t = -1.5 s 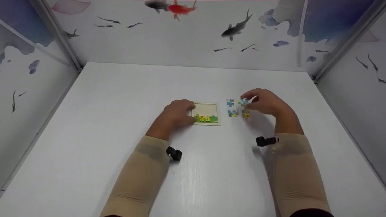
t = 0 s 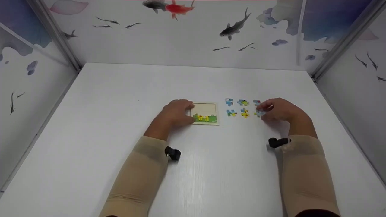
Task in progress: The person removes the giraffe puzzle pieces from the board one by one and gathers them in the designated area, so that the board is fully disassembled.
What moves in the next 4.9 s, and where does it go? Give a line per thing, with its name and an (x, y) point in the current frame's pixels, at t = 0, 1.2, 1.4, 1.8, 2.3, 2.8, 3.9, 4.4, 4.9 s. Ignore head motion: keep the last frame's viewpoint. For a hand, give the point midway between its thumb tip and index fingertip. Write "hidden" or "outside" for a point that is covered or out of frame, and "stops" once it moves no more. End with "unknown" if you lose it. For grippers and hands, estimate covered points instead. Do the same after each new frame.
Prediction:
green puzzle piece with yellow edge: (197, 118) (197, 118) (197, 118) (196, 118) (197, 118) (197, 119) (198, 118) (211, 115) (231, 119)
right hand: (260, 114) (205, 112) (203, 113) (202, 118) (202, 120) (203, 119) (203, 118) (215, 115) (236, 120)

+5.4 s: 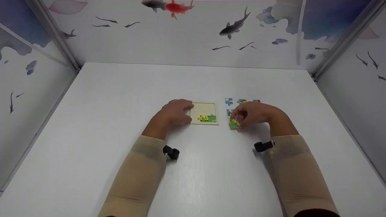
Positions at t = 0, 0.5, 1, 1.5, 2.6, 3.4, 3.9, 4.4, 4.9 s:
yellow and green giraffe-legs puzzle piece: (204, 118) (204, 118) (204, 118) (204, 118) (203, 118) (206, 115) (232, 114) (247, 123) (247, 125)
right hand: (239, 125) (233, 121) (212, 118) (210, 120) (210, 121) (213, 116) (237, 116) (253, 123) (254, 124)

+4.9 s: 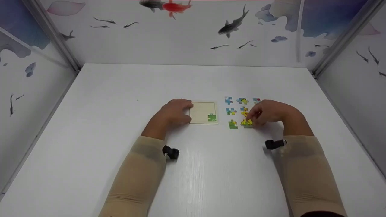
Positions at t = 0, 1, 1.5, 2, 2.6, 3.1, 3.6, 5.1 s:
green corner puzzle piece: (212, 118) (212, 118) (212, 118) (212, 118) (212, 117) (222, 114) (249, 117) (262, 125)
right hand: (254, 123) (223, 115) (216, 118) (215, 119) (215, 118) (227, 114) (252, 118) (259, 116)

